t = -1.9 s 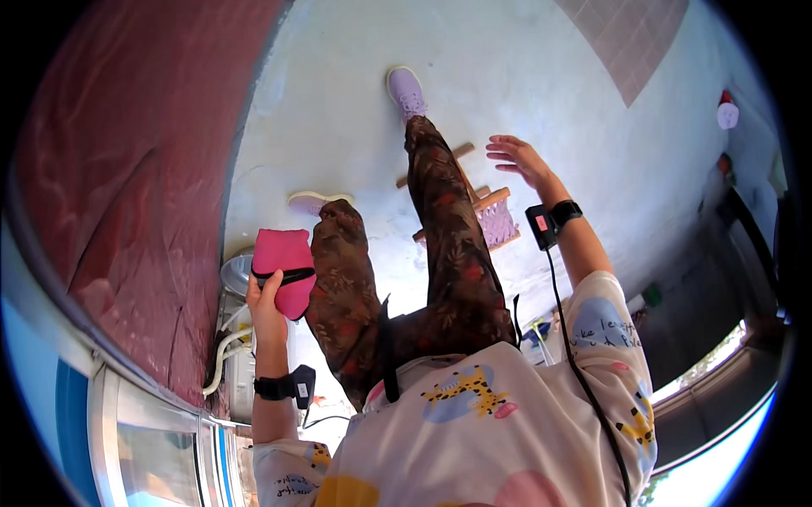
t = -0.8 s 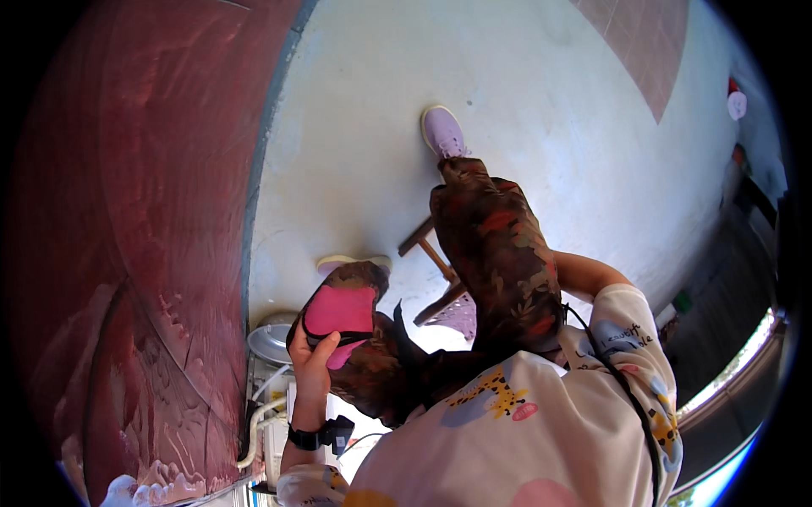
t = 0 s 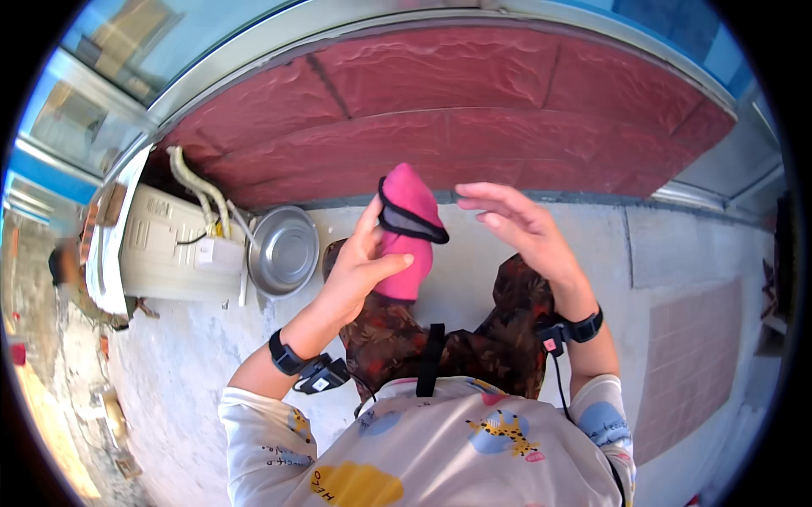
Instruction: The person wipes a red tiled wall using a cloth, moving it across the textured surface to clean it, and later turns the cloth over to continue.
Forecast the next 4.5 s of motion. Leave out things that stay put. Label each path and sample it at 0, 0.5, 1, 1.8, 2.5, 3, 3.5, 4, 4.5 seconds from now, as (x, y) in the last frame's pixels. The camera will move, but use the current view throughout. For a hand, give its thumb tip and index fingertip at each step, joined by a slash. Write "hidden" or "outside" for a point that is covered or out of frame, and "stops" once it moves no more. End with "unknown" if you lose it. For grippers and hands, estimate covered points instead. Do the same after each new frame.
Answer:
pink cloth with black trim: (407, 228) (400, 215) (436, 198) (365, 223) (321, 233) (343, 217) (330, 218) (327, 205) (270, 103)
left hand: (411, 255)/(389, 193) (344, 230)/(350, 190) (399, 227)/(397, 206) (339, 233)/(362, 229) (282, 238)/(320, 212) (320, 200)/(326, 194) (290, 198)/(293, 197) (304, 190)/(310, 191) (280, 198)/(276, 195)
right hand: (486, 221)/(470, 188) (462, 169)/(447, 170) (428, 154)/(429, 168) (333, 180)/(336, 190) (321, 204)/(320, 172) (338, 206)/(338, 183) (343, 210)/(336, 195) (337, 198)/(342, 190) (275, 100)/(268, 74)

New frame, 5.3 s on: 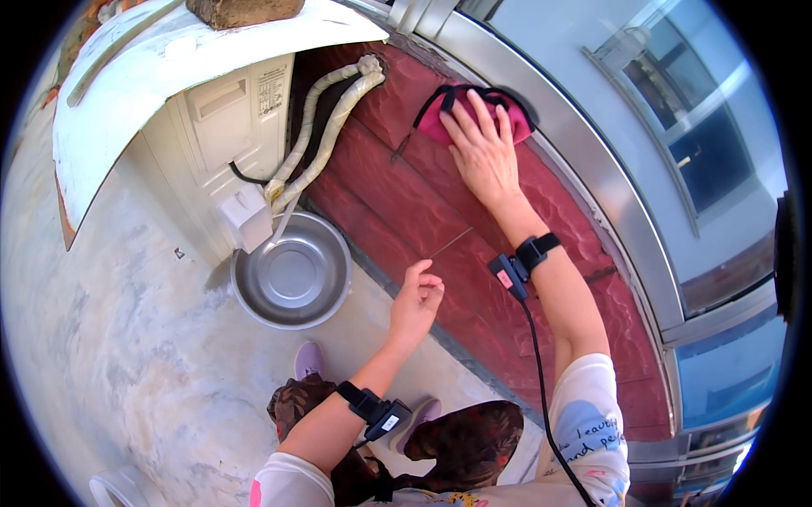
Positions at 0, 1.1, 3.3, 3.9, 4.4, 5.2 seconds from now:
pink cloth with black trim: (475, 115) (423, 79) (385, 166) (376, 148) (382, 139) (463, 243)
left hand: (444, 287)/(432, 264) (455, 291)/(442, 266) (410, 263)/(399, 246) (385, 257)/(379, 239) (398, 257)/(391, 239) (410, 260)/(406, 243)
right hand: (459, 137)/(449, 108) (411, 99)/(399, 68) (384, 179)/(377, 152) (382, 170)/(372, 142) (373, 157)/(362, 131) (444, 249)/(429, 222)

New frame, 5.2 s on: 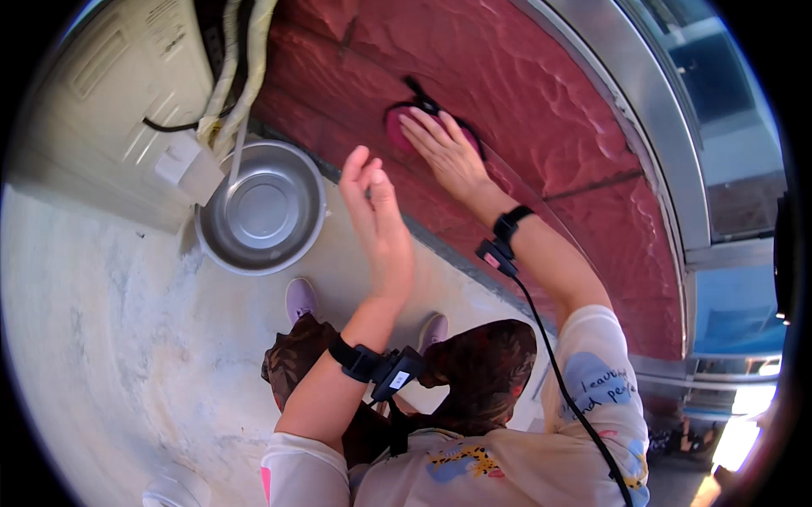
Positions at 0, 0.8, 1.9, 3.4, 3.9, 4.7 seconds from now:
pink cloth with black trim: (426, 131) (585, 176) (629, 245) (638, 277) (627, 275) (610, 269)
left hand: (349, 169)/(343, 147) (348, 165)/(336, 145) (335, 162)/(325, 145) outside outside (606, 459)/(605, 443)
right hand: (404, 142)/(378, 115) (567, 192)/(574, 159) (615, 233)/(644, 244) (642, 274)/(661, 279) (635, 279)/(653, 285) (605, 276)/(618, 266)

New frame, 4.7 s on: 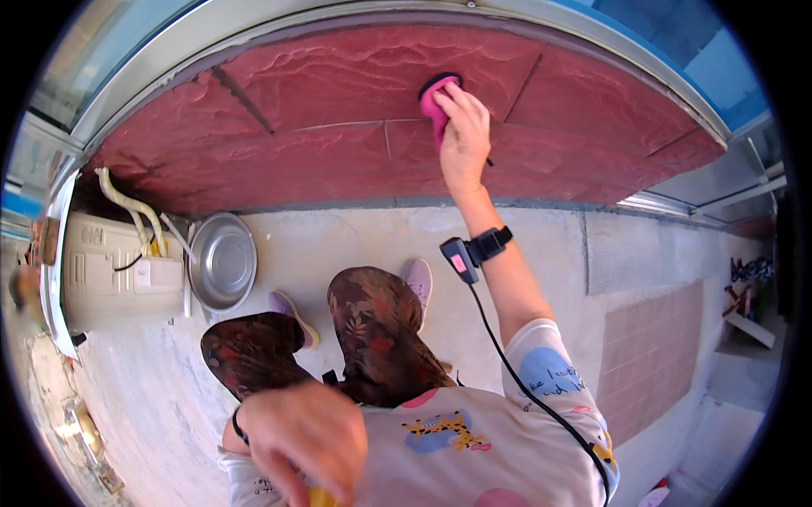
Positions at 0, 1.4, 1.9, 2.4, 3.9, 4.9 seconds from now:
pink cloth with black trim: (440, 108) (284, 266) (244, 230) (213, 88) (171, 161) (232, 187)
left hand: (327, 420)/(348, 390) (253, 262)/(252, 255) (213, 210)/(221, 210) (232, 247)/(228, 230) (214, 241)/(209, 224) (192, 287)/(189, 271)
right hand: (449, 119)/(443, 96) (309, 277)/(303, 235) (252, 199)/(243, 206) (220, 128)/(200, 116) (182, 167)/(163, 164) (237, 196)/(228, 193)

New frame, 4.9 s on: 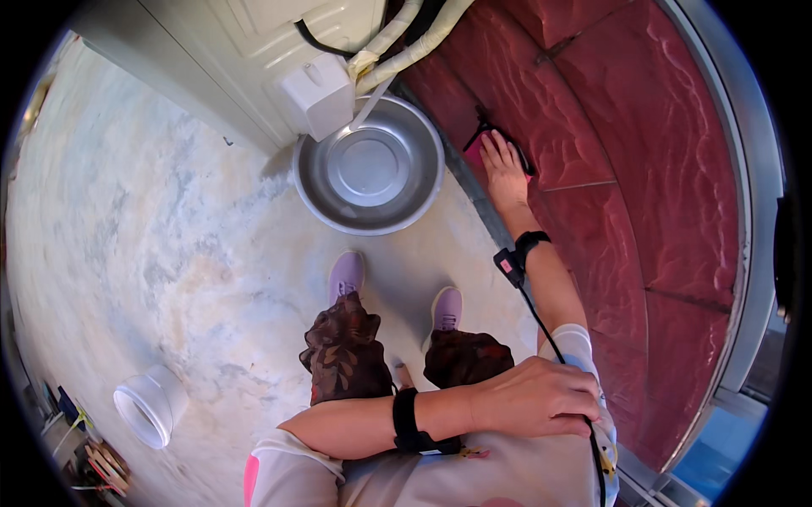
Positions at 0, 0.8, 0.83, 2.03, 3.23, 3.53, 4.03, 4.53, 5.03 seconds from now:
pink cloth with black trim: (496, 153) (437, 90) (435, 82) (437, 100) (500, 171) (559, 263) (504, 198) (474, 161) (570, 268)
left hand: (584, 434)/(596, 417) (557, 356)/(562, 300) (557, 354)/(561, 299) (562, 355)/(566, 311) (507, 353)/(509, 344) (502, 334)/(504, 329) (499, 326)/(502, 315) (479, 328)/(482, 317) (484, 322)/(488, 311)
right hand: (488, 166)/(482, 147) (435, 101)/(429, 80) (433, 94)/(427, 73) (437, 117)/(430, 98) (503, 198)/(494, 175) (559, 290)/(556, 264) (502, 208)/(493, 185) (477, 184)/(471, 165) (559, 282)/(561, 254)

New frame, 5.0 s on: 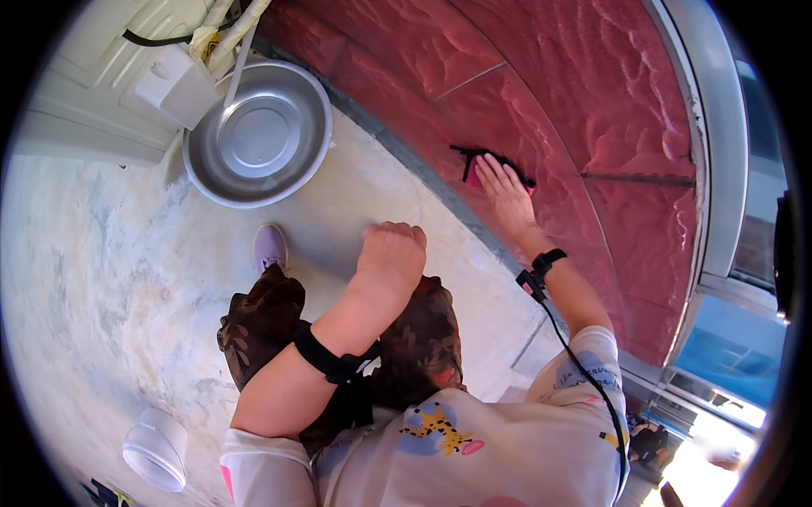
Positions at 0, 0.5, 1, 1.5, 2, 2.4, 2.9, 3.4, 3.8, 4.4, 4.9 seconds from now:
pink cloth with black trim: (492, 172) (396, 96) (492, 197) (388, 93) (495, 192) (514, 163) (452, 198) (480, 233) (474, 170) (527, 247) (519, 247)
left hand: (401, 252)/(403, 240) (393, 242)/(394, 217) (398, 253)/(400, 228) (381, 246)/(382, 220) (392, 244)/(394, 219) (399, 242)/(401, 216) (388, 224)/(389, 197) (407, 312)/(410, 284) (417, 301)/(416, 292) (434, 297)/(435, 290) (431, 295)/(430, 289)
right hand: (485, 190)/(478, 160) (402, 117)/(387, 88) (493, 215)/(491, 188) (388, 111)/(379, 83) (506, 217)/(509, 192) (500, 166)/(505, 136) (484, 216)/(481, 203) (500, 228)/(494, 216) (497, 183)/(494, 173) (522, 229)/(528, 228) (544, 258)/(540, 248)

